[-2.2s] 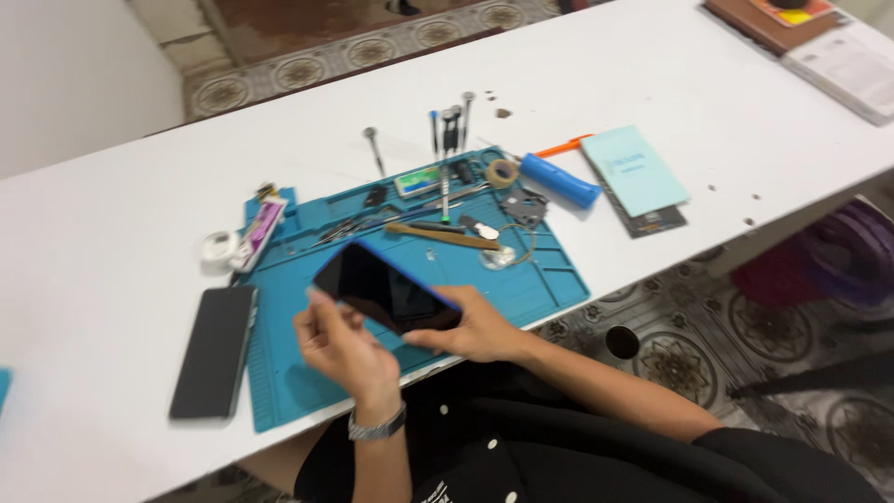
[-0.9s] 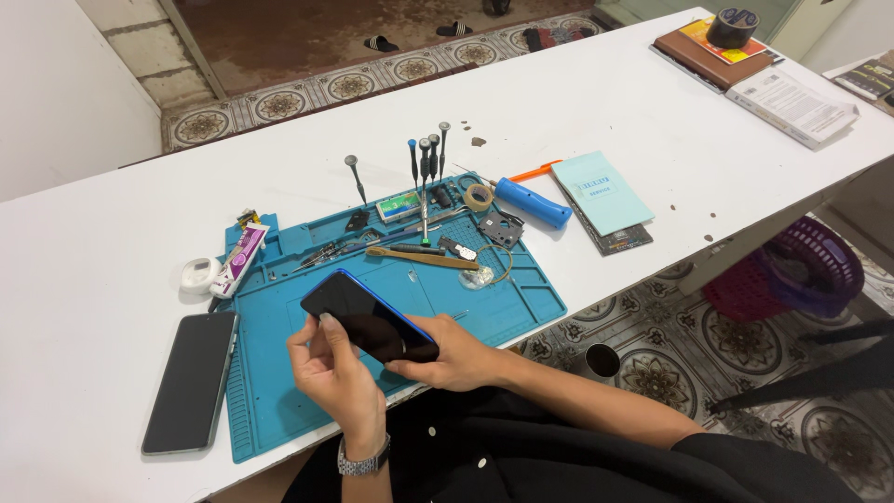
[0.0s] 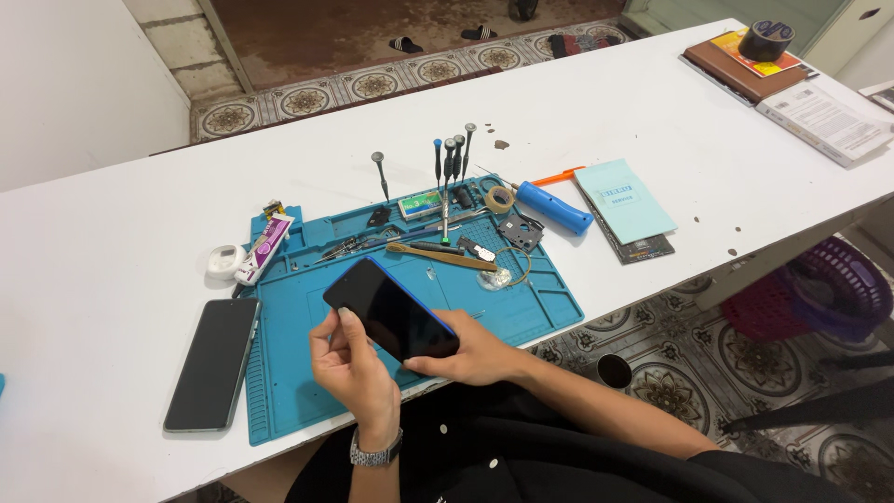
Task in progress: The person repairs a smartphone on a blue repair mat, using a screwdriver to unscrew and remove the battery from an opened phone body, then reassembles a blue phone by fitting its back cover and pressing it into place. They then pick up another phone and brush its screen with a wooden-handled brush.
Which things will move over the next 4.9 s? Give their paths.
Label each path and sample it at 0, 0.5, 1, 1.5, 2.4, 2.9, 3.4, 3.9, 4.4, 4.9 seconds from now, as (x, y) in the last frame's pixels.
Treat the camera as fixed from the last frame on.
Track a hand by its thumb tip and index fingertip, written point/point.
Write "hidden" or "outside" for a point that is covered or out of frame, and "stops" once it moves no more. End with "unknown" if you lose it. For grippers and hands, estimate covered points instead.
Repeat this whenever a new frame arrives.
blue smartphone: (390, 313) (391, 315) (386, 322) (392, 306) (386, 331) (398, 324) (370, 350) (421, 347) (434, 339) (437, 338)
left hand: (347, 315)/(348, 310) (328, 318)/(346, 321) (319, 322)/(349, 323) (335, 316)/(340, 307) (343, 317)/(348, 313) (413, 348)/(345, 284) (394, 334)/(319, 294) (470, 359)/(397, 275) (467, 335)/(423, 292) (458, 322)/(437, 310)
right hand: (411, 367)/(400, 336) (416, 369)/(406, 345) (412, 371)/(400, 344) (411, 357)/(400, 328) (406, 370)/(403, 346) (448, 338)/(436, 352) (417, 360)/(401, 365) (454, 313)/(452, 310) (472, 308)/(473, 310) (484, 299)/(484, 307)

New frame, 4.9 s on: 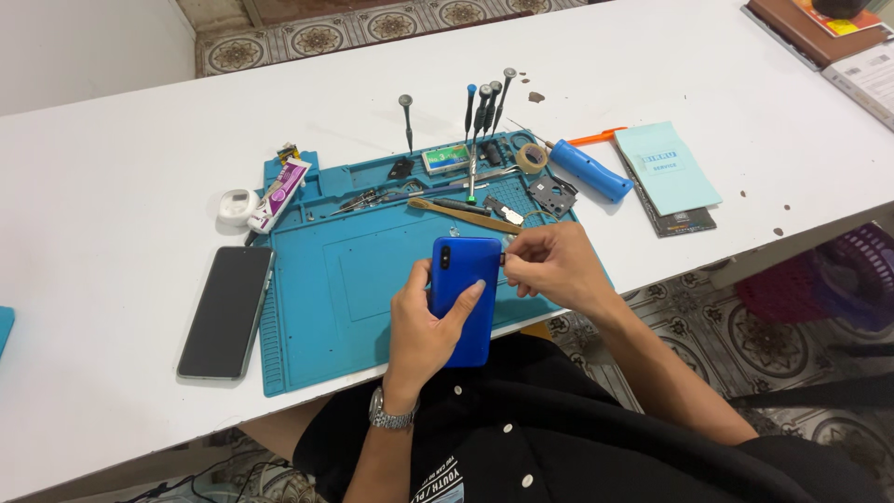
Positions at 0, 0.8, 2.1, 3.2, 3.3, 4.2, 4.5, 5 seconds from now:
blue smartphone: (464, 300) (410, 301) (417, 275) (417, 275) (417, 275) (417, 275) (417, 275) (392, 256)
black smartphone with silver edge: (226, 312) (226, 312) (229, 304) (353, 278) (364, 272) (299, 301) (286, 304) (286, 299)
wooden-handled brush: (465, 215) (465, 215) (465, 215) (465, 215) (465, 215) (453, 222) (423, 246) (395, 317)
small SIM card tray: (503, 258) (540, 244) (484, 265) (478, 252) stops
left hand: (481, 284)/(457, 269) (391, 268)/(385, 255) (274, 288)/(213, 259) (343, 268)/(321, 245) (352, 268)/(335, 247) (308, 281)/(255, 276) (299, 280)/(235, 279) (314, 288)/(277, 279)
right hand: (506, 261)/(505, 270) (542, 237)/(548, 264) (484, 270)/(478, 263) (472, 257)/(471, 234) (451, 282)/(447, 251) (478, 236)/(479, 225) (436, 292)/(452, 263) (388, 311)/(417, 274)

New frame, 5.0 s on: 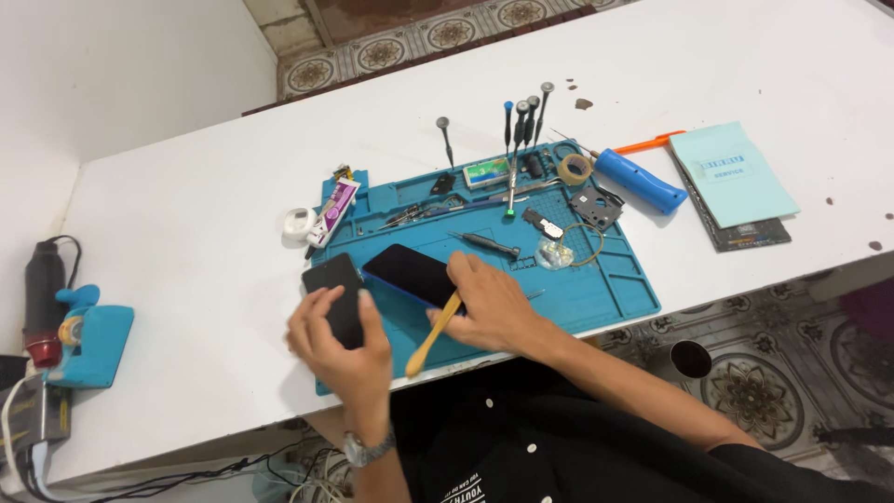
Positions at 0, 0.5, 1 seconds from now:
blue smartphone: (416, 278) (422, 269) (395, 274)
wooden-handled brush: (439, 326) (495, 279) (457, 267)
left hand: (364, 297)/(332, 289) (409, 285)/(402, 250) (380, 297)/(427, 261)
right hand: (433, 319)/(461, 284) (469, 273)/(485, 297) (474, 277)/(477, 274)

